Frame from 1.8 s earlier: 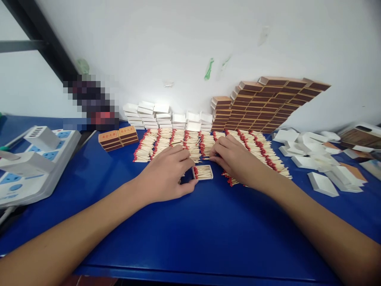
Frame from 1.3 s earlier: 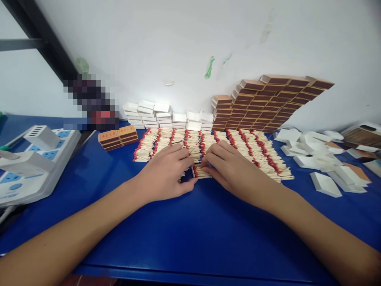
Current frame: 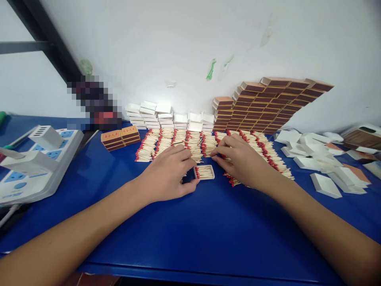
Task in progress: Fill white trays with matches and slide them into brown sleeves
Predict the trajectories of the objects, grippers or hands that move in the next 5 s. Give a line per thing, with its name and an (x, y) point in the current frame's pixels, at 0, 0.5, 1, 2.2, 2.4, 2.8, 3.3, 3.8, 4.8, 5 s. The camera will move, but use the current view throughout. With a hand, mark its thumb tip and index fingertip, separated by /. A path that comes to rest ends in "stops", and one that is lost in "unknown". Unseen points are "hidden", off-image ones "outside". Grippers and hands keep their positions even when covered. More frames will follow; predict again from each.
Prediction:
right hand: (214, 156)/(212, 158) (212, 154)/(213, 159) (212, 158)/(213, 164) (215, 155)/(209, 156) (213, 155)/(209, 156) (212, 156)/(210, 157) (210, 161)/(213, 164) (206, 166)/(208, 171) (214, 155)/(211, 158) (214, 156)/(213, 160)

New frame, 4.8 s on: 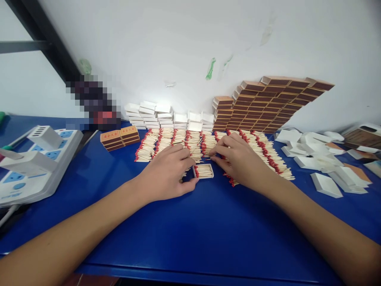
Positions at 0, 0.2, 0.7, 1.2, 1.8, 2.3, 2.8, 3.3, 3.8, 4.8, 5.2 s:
right hand: (213, 155)/(210, 158) (213, 156)/(213, 160) (211, 156)/(214, 162) (210, 156)/(213, 160) (207, 168)/(208, 172) (212, 162)/(212, 165) (213, 157)/(210, 157) (214, 156)/(210, 157) (213, 156)/(211, 159) (209, 168)/(209, 172) (210, 168)/(210, 172)

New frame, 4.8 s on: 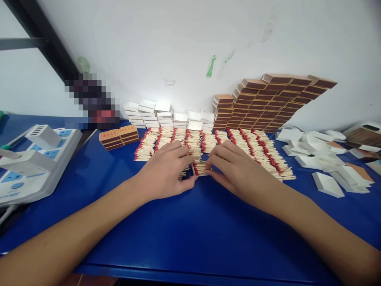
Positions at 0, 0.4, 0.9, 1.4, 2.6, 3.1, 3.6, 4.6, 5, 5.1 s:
white matchbox tray: (202, 168) (202, 169) (203, 173) (204, 174) (207, 156) (211, 149) (219, 141) (221, 149) (221, 147) (221, 146)
brown matchbox sleeve: (224, 97) (224, 97) (224, 97) (224, 97) (224, 97) (224, 94) (217, 90) (197, 149) stops
left hand: (197, 175)/(190, 169) (197, 175)/(191, 169) (198, 179)/(192, 171) (199, 181)/(193, 173) (185, 137)/(185, 127) (222, 98)/(210, 95) (217, 97)/(203, 94) (193, 157)/(189, 145) stops
right hand: (208, 167)/(208, 171) (209, 167)/(210, 171) (209, 167)/(210, 171) (206, 169)/(207, 172) (212, 165)/(212, 154) (212, 157)/(217, 150) (219, 147)/(223, 140) (227, 162)/(222, 149) (224, 157)/(225, 148) (225, 155)/(227, 148)

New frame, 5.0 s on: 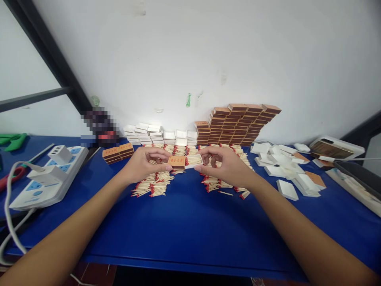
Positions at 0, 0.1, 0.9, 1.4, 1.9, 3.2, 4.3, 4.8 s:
brown matchbox sleeve: (177, 162) (176, 162) (177, 161) (177, 161) (183, 164) (187, 164) (191, 167) (179, 160)
left hand: (174, 169)/(172, 158) (174, 168)/(172, 158) (173, 168)/(171, 157) (174, 168)/(171, 157) (181, 174)/(178, 157) (186, 176)/(182, 158) (189, 180)/(188, 161) (174, 166)/(173, 152)
right hand: (194, 169)/(199, 162) (194, 167)/(199, 162) (192, 166)/(199, 162) (192, 166)/(197, 160) (189, 157)/(189, 160) (199, 150)/(191, 153) (204, 148)/(187, 147) (201, 150)/(187, 147)

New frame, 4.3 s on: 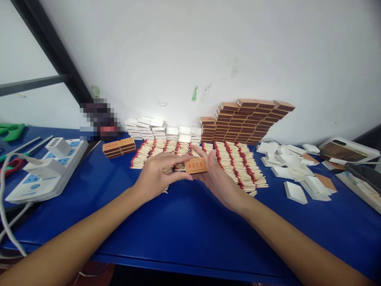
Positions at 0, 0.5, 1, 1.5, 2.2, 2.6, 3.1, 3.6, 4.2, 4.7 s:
brown matchbox sleeve: (196, 165) (183, 157) (102, 139) (98, 156) stops
white matchbox tray: (173, 131) (173, 131) (173, 131) (173, 131) (173, 131) (173, 131) (183, 138) (194, 190) (192, 193) (197, 193)
red-tipped match: (232, 194) (232, 194) (232, 194) (232, 194) (232, 194) (232, 194) (232, 194) (232, 194) (221, 196) (217, 193)
left hand: (194, 179)/(194, 159) (179, 164)/(177, 149) (102, 141)/(95, 139) (103, 161)/(95, 156) unknown
right hand: (212, 146)/(192, 144) (208, 147)/(192, 143) (206, 149)/(192, 145) (206, 148)/(188, 152) (201, 152)/(188, 163) (198, 160)/(197, 167) (206, 154)/(205, 160) (219, 174)/(221, 177) (227, 196)/(231, 198) (219, 191)/(221, 193)

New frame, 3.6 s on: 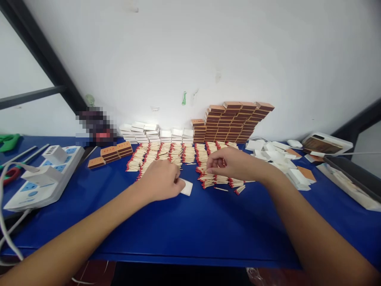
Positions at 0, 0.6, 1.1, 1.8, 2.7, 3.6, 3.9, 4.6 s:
red-tipped match: (221, 189) (212, 192) (208, 190) (209, 190) (191, 193) stops
left hand: (178, 179)/(169, 185) (179, 197)/(182, 188) (186, 198)/(183, 189) (189, 198)/(184, 188) stops
right hand: (209, 172)/(211, 175) (217, 192)/(221, 194) (210, 188)/(212, 189) (215, 192)/(221, 193) (211, 184)/(209, 186) (209, 186)/(210, 188) (208, 186)/(210, 188) (207, 185)/(207, 187)

